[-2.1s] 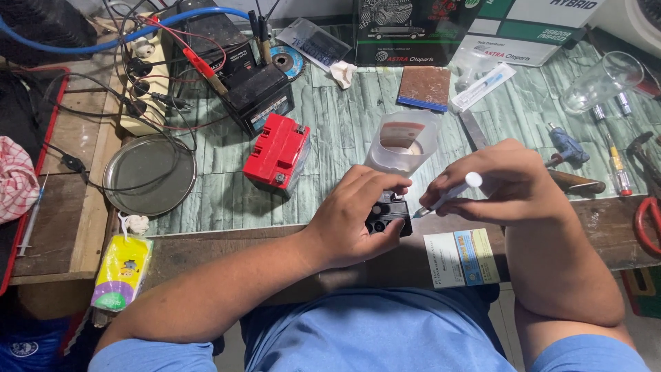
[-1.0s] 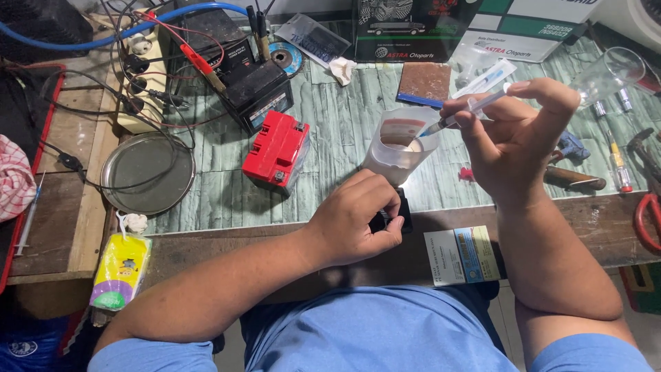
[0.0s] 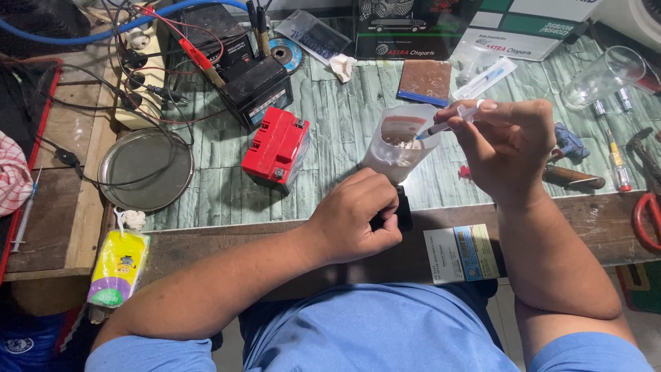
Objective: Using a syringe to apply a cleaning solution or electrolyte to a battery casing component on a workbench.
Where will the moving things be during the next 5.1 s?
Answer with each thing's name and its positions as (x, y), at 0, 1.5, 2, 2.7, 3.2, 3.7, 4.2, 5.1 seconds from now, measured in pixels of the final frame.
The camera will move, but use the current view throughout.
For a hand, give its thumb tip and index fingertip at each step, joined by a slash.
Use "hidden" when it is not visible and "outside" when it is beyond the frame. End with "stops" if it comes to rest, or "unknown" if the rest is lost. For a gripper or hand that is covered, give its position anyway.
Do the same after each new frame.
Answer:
clear syringe with blue needle hub: (452, 121) (495, 130) (435, 193) (426, 199) (423, 202) (414, 208) (416, 210) (419, 212)
left hand: (390, 216)/(381, 218) (385, 216)/(400, 180) (378, 208)/(403, 185) (377, 207)/(403, 182) (379, 207)/(404, 185) (389, 219)/(406, 176) (409, 222)/(412, 177) (409, 227)/(403, 215)
right hand: (456, 127)/(486, 114) (512, 120)/(531, 86) (448, 197)/(445, 185) (438, 206)/(431, 195) (436, 208)/(426, 194) (424, 217)/(404, 202) (427, 216)/(407, 206) (427, 225)/(440, 207)

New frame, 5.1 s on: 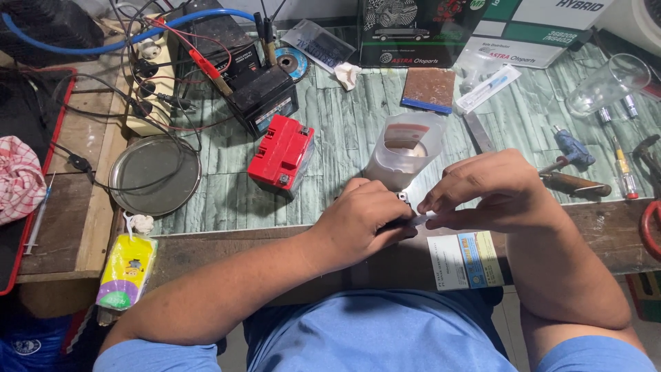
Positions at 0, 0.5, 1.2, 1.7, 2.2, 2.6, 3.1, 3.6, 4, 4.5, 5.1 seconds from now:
clear syringe with blue needle hub: (421, 219) (420, 219) (425, 216) (427, 215) (428, 214) (429, 213) (426, 214) (430, 216) (444, 194) (498, 131) (478, 118)
left hand: (413, 234)/(406, 222) (410, 235)/(407, 222) (410, 234)/(408, 221) (411, 235)/(410, 220) (409, 234)/(412, 219) (415, 232)/(404, 222) (414, 232)/(401, 223) (416, 235)/(404, 215) (419, 236)/(385, 216) stops
right hand: (429, 232)/(442, 214) (432, 232)/(452, 209) (435, 228)/(476, 208) (439, 227)/(470, 208) (439, 223)/(475, 203) (445, 222)/(457, 191) (425, 244)/(415, 208) (422, 234)/(419, 210) (439, 213)/(443, 161) (497, 131)/(557, 95) (474, 118)/(514, 84)

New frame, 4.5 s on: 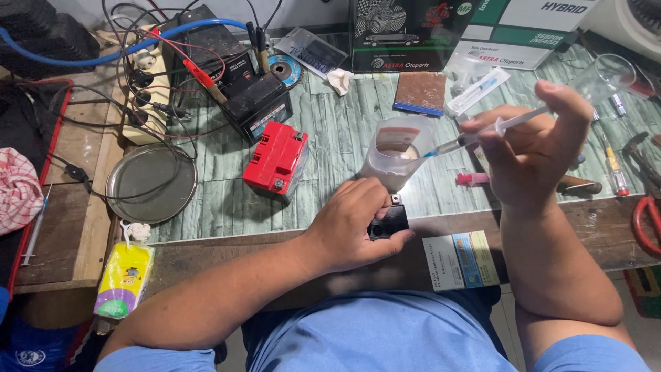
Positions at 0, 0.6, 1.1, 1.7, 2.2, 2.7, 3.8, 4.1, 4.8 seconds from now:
clear syringe with blue needle hub: (483, 132) (465, 120) (457, 123) (452, 129) (448, 131) (448, 131) (428, 199) (424, 206) (416, 221)
left hand: (407, 233)/(376, 219) (396, 230)/(378, 221) (395, 230)/(378, 221) (394, 228)/(379, 224) (395, 228)/(379, 225) (396, 229)/(378, 225) (387, 224)/(375, 217) (388, 222)/(376, 217) (399, 235)/(403, 220)
right hand: (483, 131)/(537, 96) (461, 120)/(497, 87) (453, 120)/(480, 89) (453, 122)/(471, 91) (456, 124)/(468, 95) (456, 121)/(468, 98) (432, 203)/(421, 183) (422, 220)/(413, 205) (419, 234)/(406, 218)

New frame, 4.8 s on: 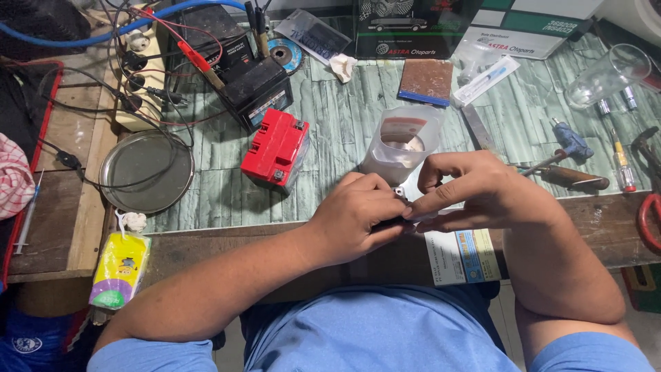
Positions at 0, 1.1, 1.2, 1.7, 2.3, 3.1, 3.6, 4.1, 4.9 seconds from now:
right hand: (424, 230)/(411, 214) (432, 227)/(422, 217) (431, 228)/(420, 217) (432, 224)/(418, 213) (432, 224)/(422, 205) (433, 219)/(425, 199) (434, 218)/(429, 196) (437, 214)/(430, 197) (441, 212)/(432, 193)

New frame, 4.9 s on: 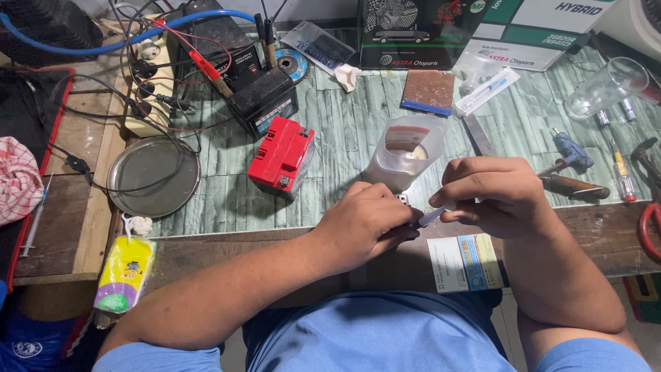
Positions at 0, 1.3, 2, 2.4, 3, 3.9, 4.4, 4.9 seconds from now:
clear syringe with blue needle hub: (431, 216) (430, 218) (468, 189) (536, 143) (496, 128) (487, 124) stops
left hand: (415, 234)/(405, 229) (415, 234)/(397, 225) (414, 236)/(410, 193) (403, 236)/(401, 202) (401, 235)/(392, 221) (403, 235)/(389, 226) (400, 232)/(387, 229) (400, 232)/(384, 231)
right hand: (444, 219)/(436, 200) (423, 237)/(407, 207) (451, 207)/(463, 161) (530, 138)/(581, 115) (488, 132)/(525, 98) (483, 128)/(538, 90) (489, 128)/(547, 88) (488, 133)/(532, 103)

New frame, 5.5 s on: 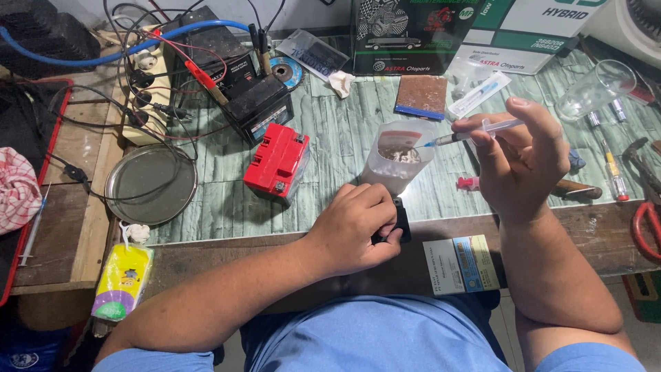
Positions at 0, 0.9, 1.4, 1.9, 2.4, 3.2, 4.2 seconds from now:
clear syringe with blue needle hub: (475, 131) (444, 140) (440, 143) (438, 145) (442, 140) (481, 129) (432, 208)
right hand: (479, 136)/(506, 107) (443, 138)/(452, 112) (439, 139)/(440, 116) (440, 137)/(437, 118) (449, 131)/(447, 112) (497, 114)/(507, 100) (444, 210)/(434, 196)

